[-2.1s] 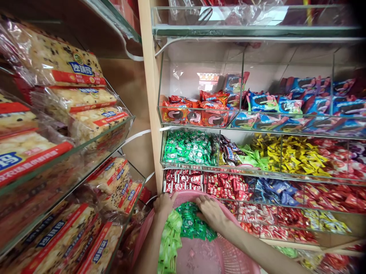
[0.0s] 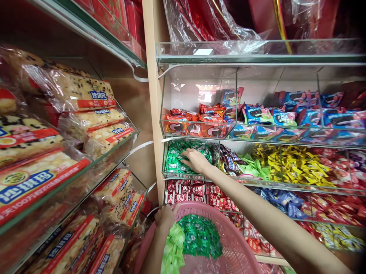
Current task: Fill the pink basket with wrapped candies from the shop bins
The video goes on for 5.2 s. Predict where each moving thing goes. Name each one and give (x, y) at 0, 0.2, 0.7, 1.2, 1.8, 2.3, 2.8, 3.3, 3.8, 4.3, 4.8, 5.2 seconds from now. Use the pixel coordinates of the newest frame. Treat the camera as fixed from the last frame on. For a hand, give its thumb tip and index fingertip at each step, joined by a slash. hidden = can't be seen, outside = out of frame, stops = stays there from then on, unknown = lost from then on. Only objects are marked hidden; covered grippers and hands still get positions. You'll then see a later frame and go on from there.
pink plastic basket: (196, 247) (196, 247) (196, 248) (196, 248) (197, 248) (197, 253) (197, 257) (199, 262) (197, 262) (197, 263) (197, 263) (196, 259)
green wrapped candy: hidden hidden hidden hidden hidden (177, 166) (187, 165) (190, 226) hidden hidden hidden hidden
right hand: (182, 161)/(181, 157) (183, 158)/(181, 155) (186, 160)/(180, 150) (187, 157)/(181, 156) (180, 166)/(176, 157) (181, 172)/(177, 169) (188, 171)/(185, 163) (196, 230)/(187, 221) (199, 239)/(187, 232) (197, 246)/(188, 232) (199, 241)/(193, 225) (195, 240)/(193, 222)

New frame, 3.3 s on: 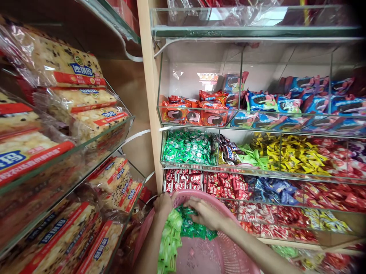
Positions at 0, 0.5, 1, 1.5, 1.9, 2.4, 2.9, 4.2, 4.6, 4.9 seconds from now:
pink plastic basket: (194, 242) (193, 243) (193, 243) (193, 244) (192, 240) (192, 234) (192, 227) stops
right hand: (193, 215)/(184, 207) (196, 223)/(184, 217) (193, 229)/(185, 217) (195, 224)/(190, 210) (191, 224)/(190, 208) (182, 163)/(177, 158) (171, 156)/(165, 149) (170, 153)/(168, 145) stops

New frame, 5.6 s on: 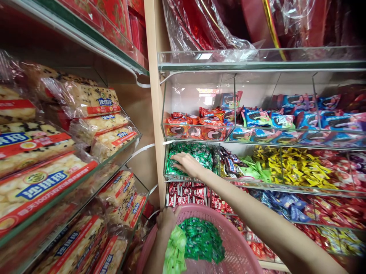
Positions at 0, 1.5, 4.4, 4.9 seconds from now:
pink plastic basket: (198, 250) (201, 272) outside outside
handful of green wrapped candies: (177, 163) (211, 248) outside hidden
right hand: (174, 165)/(171, 161) (218, 254)/(204, 243) (225, 273)/outside outside

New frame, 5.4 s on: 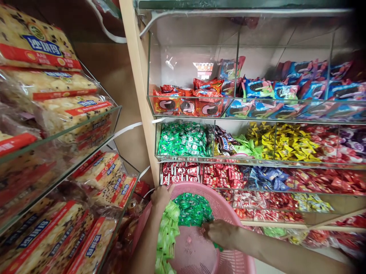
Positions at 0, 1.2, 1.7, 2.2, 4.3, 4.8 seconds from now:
handful of green wrapped candies: hidden (212, 233) (206, 229) hidden (205, 229) (201, 226)

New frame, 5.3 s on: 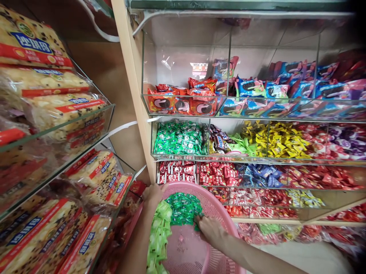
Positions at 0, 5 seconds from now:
right hand: (204, 227)/(197, 221) (170, 155)/(165, 149)

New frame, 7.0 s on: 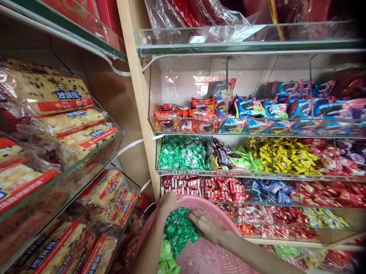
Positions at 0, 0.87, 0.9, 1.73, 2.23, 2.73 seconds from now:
pink plastic basket: (193, 243) (193, 246) (193, 245) (192, 243) (193, 235) (191, 229)

